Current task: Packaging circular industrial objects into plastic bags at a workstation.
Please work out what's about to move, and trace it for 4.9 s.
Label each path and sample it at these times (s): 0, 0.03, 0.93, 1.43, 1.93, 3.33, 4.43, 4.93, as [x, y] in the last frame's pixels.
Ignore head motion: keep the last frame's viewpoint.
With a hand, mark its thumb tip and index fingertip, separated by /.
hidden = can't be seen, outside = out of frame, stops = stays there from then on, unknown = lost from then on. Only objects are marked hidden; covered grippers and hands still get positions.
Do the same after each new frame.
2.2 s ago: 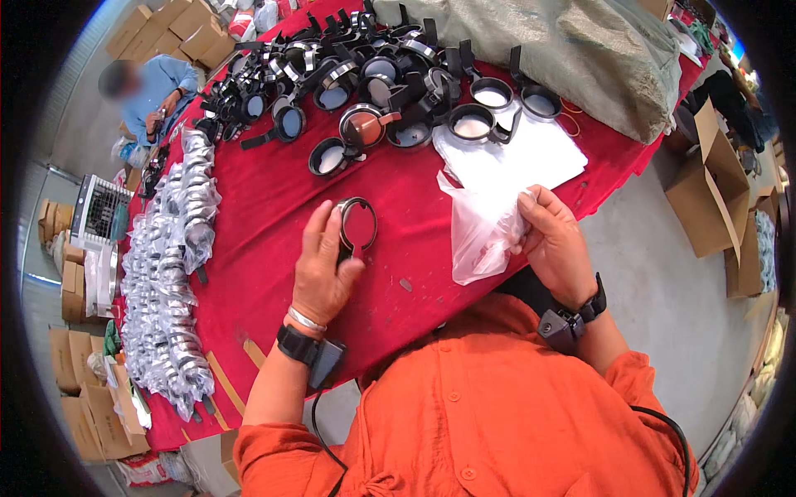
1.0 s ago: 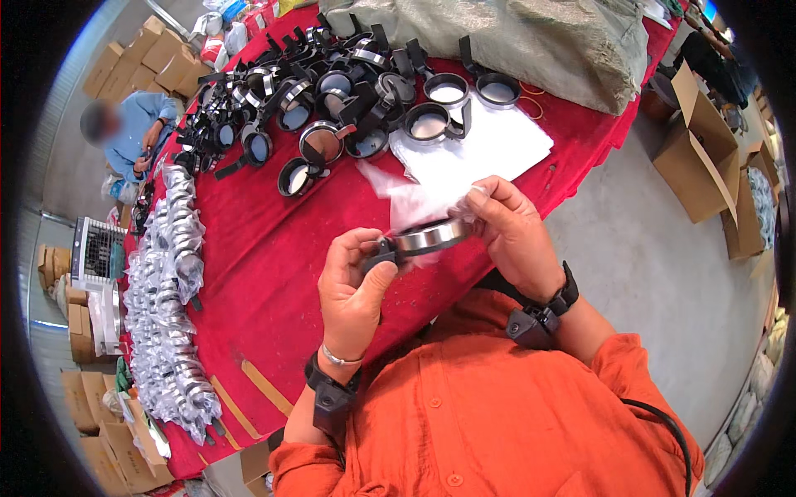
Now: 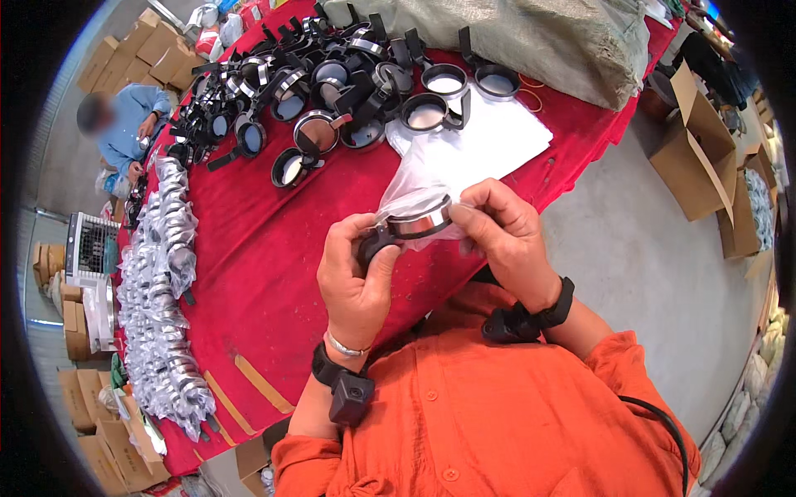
black lid with steel band and handle: [417, 217] [418, 217] [422, 223] [420, 218] [369, 267] [183, 264] stops
clear plastic bag: [415, 199] [418, 201] [433, 217] [398, 259] [356, 268] [183, 272] stops
black lid with steel band and handle: [289, 168] [289, 168] [289, 168] [289, 168] [289, 168] [327, 196] [340, 224] [340, 224]
clear plastic bag: hidden hidden hidden hidden hidden hidden [432, 211] [469, 225]
left hand: [387, 245]/[371, 214] [389, 245]/[372, 215] [406, 242]/[388, 196] [375, 250]/[370, 224] [388, 270]/[377, 233] [328, 212]/[323, 210] [389, 208]/[403, 193] [464, 234]/[446, 229]
right hand: [460, 207]/[459, 212] [459, 208]/[458, 213] [396, 291]/[398, 282] [442, 227]/[434, 200] [420, 252]/[411, 232] [476, 166]/[479, 144] [497, 178]/[481, 169] [463, 209]/[467, 230]

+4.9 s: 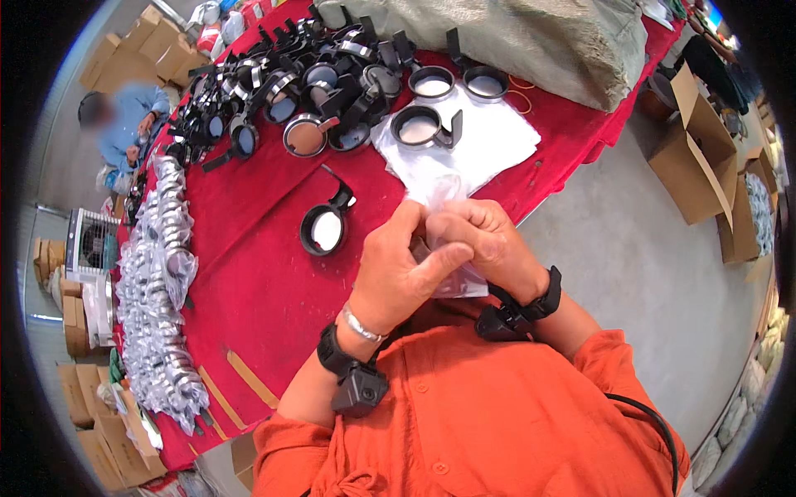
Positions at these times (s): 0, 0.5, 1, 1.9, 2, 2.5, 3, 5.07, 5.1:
black lid with steel band and handle: [323, 230] [323, 230] [323, 230] [363, 216] [368, 213] [417, 225] [407, 237] [374, 233] [359, 229]
clear plastic bag: [445, 230] [446, 244] [449, 218] [437, 214] [440, 209] [443, 192] [455, 209] [395, 234] [378, 232]
left hand: [441, 239]/[423, 234] [374, 250]/[365, 256] [357, 248]/[369, 219] [342, 240]/[336, 197] [347, 239]/[342, 202] [385, 260]/[384, 233] [380, 275]/[390, 218] [383, 240]/[374, 222] [361, 241]/[355, 228]
right hand: [437, 214]/[443, 235] [499, 213]/[491, 225] [495, 194]/[488, 206] [483, 186]/[476, 195] [483, 182]/[475, 192] [476, 184]/[469, 194] [482, 188]/[473, 196] [406, 240]/[396, 206] [405, 241]/[395, 206]

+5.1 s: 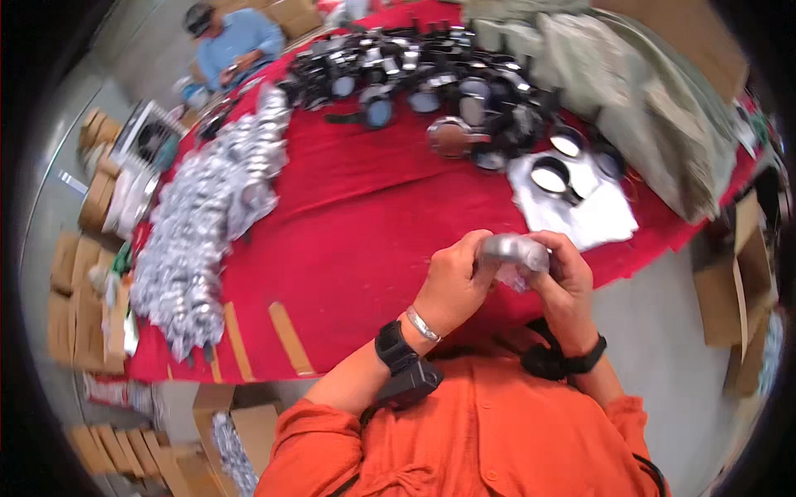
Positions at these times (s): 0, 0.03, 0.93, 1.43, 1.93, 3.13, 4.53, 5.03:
black lid with steel band and handle: [512, 252] [499, 243] [254, 208] hidden hidden hidden hidden hidden
clear plastic bag: [515, 260] [500, 252] [253, 210] hidden hidden hidden hidden hidden
black lid with steel band and handle: [449, 137] [449, 137] [449, 137] [449, 137] [443, 133] [402, 182] [438, 209] [438, 209]
clear plastic bag: hidden hidden hidden hidden hidden hidden [561, 199] [528, 257]
left hand: [500, 261]/[496, 242] [481, 254]/[475, 240] [226, 221]/[213, 208] [423, 171]/[431, 140] [433, 140]/[429, 116] [392, 165]/[378, 172] [490, 263]/[488, 237] [506, 232]/[518, 227]
right hand: [525, 268]/[528, 237] [523, 269]/[525, 237] [505, 258]/[501, 250] [705, 362]/[674, 331] unknown

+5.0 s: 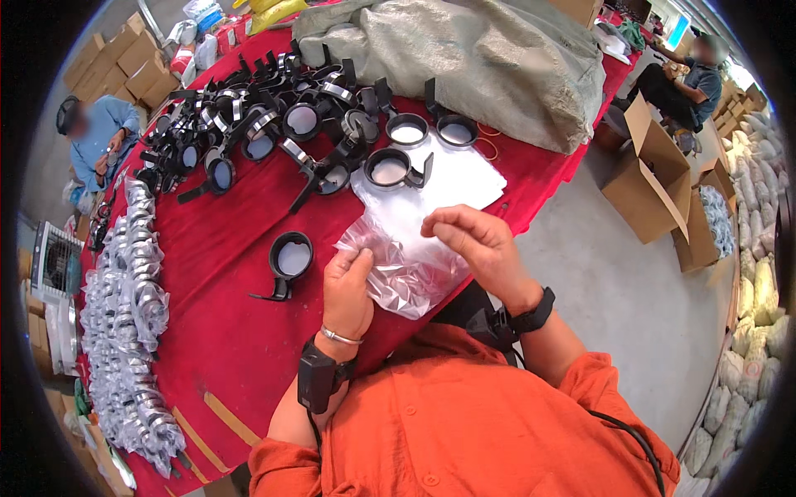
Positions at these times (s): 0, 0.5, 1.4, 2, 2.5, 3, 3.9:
clear plastic bag: [400, 265] [381, 272] [388, 268] [394, 255] [377, 246] [378, 260] [422, 240]
left hand: [369, 249]/[379, 240] [335, 259]/[344, 244] [336, 257]/[344, 243] [335, 258]/[346, 242] [380, 278]/[379, 261] [362, 266]/[369, 269] [323, 277]/[313, 255]
right hand: [435, 237]/[425, 227] [413, 236]/[403, 220] [425, 252]/[413, 245] [431, 236]/[436, 246] [399, 264]/[409, 264] [388, 263]/[386, 270] [451, 216]/[440, 228]

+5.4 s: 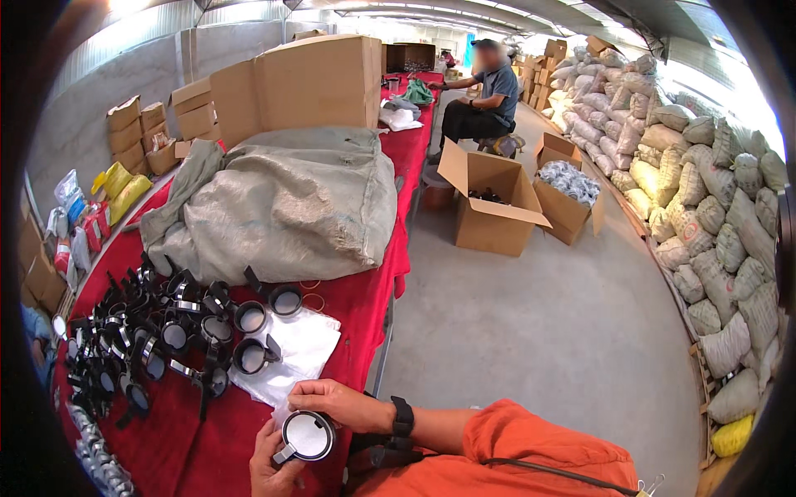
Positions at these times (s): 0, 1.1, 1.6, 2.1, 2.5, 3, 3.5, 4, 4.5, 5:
black lid with steel band and handle: [307, 435] [271, 416] [267, 425] [281, 425] [290, 434] [292, 431] [286, 440] [265, 469] hidden hidden
clear plastic bag: [285, 411] [284, 425] [282, 451] [274, 454] [270, 452] [276, 449] [287, 444] [261, 472] hidden hidden
left hand: [302, 460]/[285, 429] [269, 447]/[260, 436] [223, 443]/[239, 429] [281, 446]/[270, 427] [279, 452]/[272, 428] [268, 441]/[272, 440] [292, 444]/[278, 428] [255, 482]/[248, 473] unknown
right hand: [290, 398]/[289, 408] [284, 475]/[286, 467] [299, 409]/[283, 381] [304, 447]/[273, 409] [307, 438]/[285, 426] [311, 425]/[293, 416] [296, 436]/[285, 422] [293, 463]/[271, 446] [299, 451]/[286, 446] [297, 449]/[287, 445]

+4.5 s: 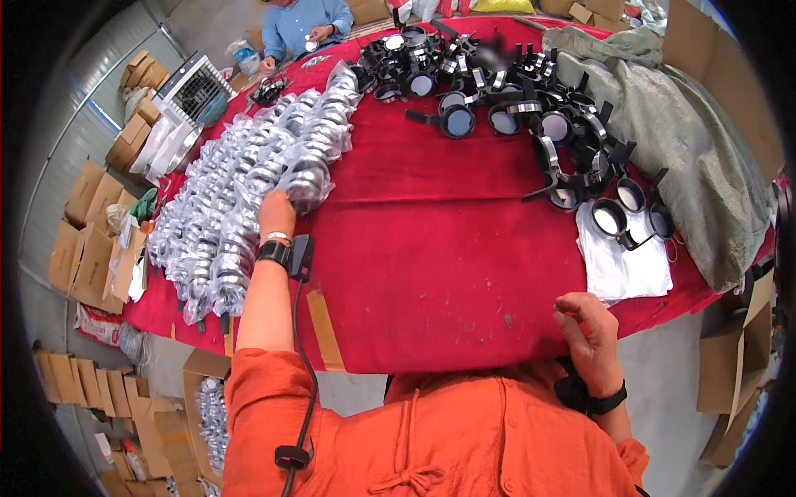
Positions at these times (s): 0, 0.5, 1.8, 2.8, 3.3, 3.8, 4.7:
pile of black handled lids: [498, 93] [498, 93] [501, 110] [510, 132] [501, 126] [513, 142] [523, 141]
left hand: [284, 200]/[284, 201] [288, 201]/[281, 193] [445, 99]/[438, 70] [402, 80]/[405, 81] [439, 92]/[451, 94] [412, 86]/[405, 93] [423, 126]/[416, 109]
right hand: [562, 316]/[565, 302] [560, 312]/[561, 300] [554, 306]/[556, 296] [573, 312]/[576, 304] [576, 305]/[579, 299] [575, 308]/[579, 301] [572, 298]/[573, 296]

